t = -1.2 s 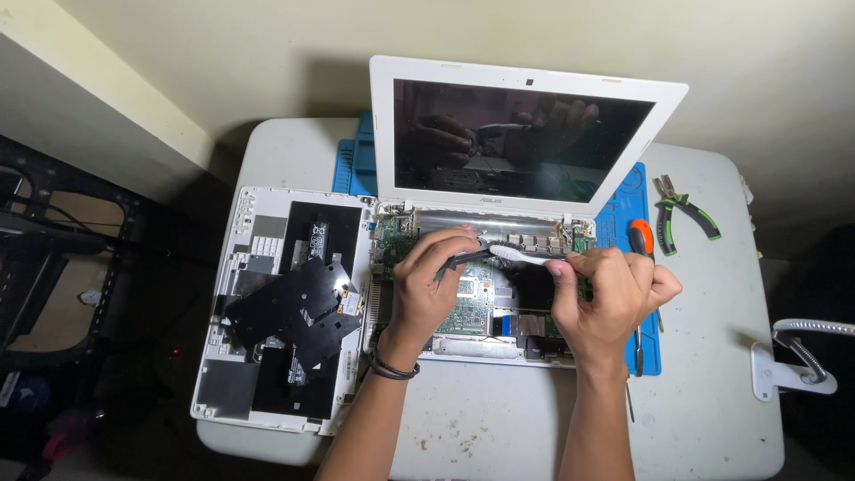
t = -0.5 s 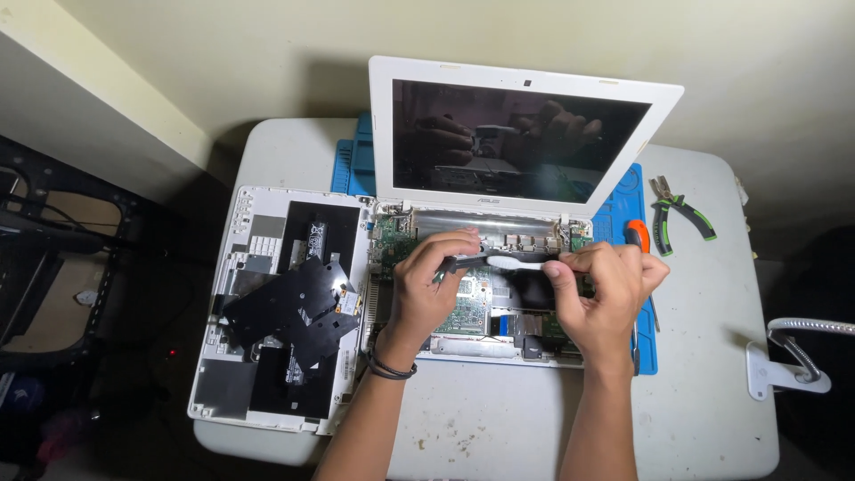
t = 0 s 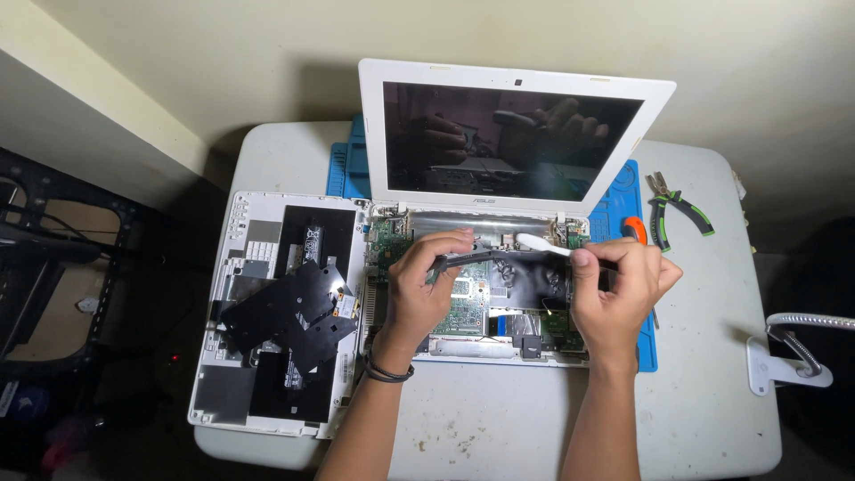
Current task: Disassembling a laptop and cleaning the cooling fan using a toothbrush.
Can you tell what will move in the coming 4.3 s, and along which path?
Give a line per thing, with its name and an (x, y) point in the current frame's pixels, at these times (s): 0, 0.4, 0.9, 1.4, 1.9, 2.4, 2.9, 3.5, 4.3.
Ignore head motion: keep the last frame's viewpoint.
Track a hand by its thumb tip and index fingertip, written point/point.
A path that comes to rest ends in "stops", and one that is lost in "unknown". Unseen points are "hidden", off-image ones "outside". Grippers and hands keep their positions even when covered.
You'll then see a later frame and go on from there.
white and black toothbrush: (580, 257) (527, 291) (562, 271) (546, 270) (563, 267) (531, 286) (546, 275) (527, 272) (580, 259)
left hand: (462, 254)/(472, 247) (473, 264)/(482, 254) (475, 264)/(481, 257) (475, 263)/(483, 258) (466, 260)/(477, 255) (478, 262)/(484, 257) (472, 261)/(480, 254) (468, 260)/(478, 256) (458, 252)/(466, 250)
right hand: (576, 249)/(587, 255) (499, 268)/(504, 257) (561, 269)/(556, 265) (536, 264)/(550, 268) (550, 257)/(566, 263) (499, 270)/(505, 257) (543, 267)/(543, 266) (514, 268)/(530, 269) (575, 250)/(589, 260)

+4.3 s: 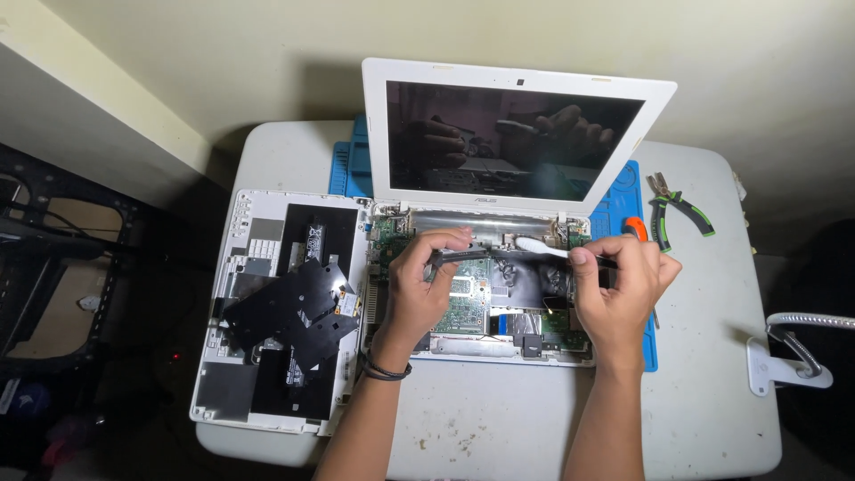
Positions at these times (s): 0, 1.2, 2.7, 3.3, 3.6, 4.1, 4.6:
white and black toothbrush: (580, 258) (530, 272) (532, 286) (558, 263) (550, 262) (538, 266) (549, 264)
right hand: (574, 249)/(588, 258) (518, 269)/(533, 270) (491, 274)/(505, 253) (553, 257)/(561, 262) (534, 256)/(560, 260) (521, 262)/(546, 263) (533, 259)/(558, 264)

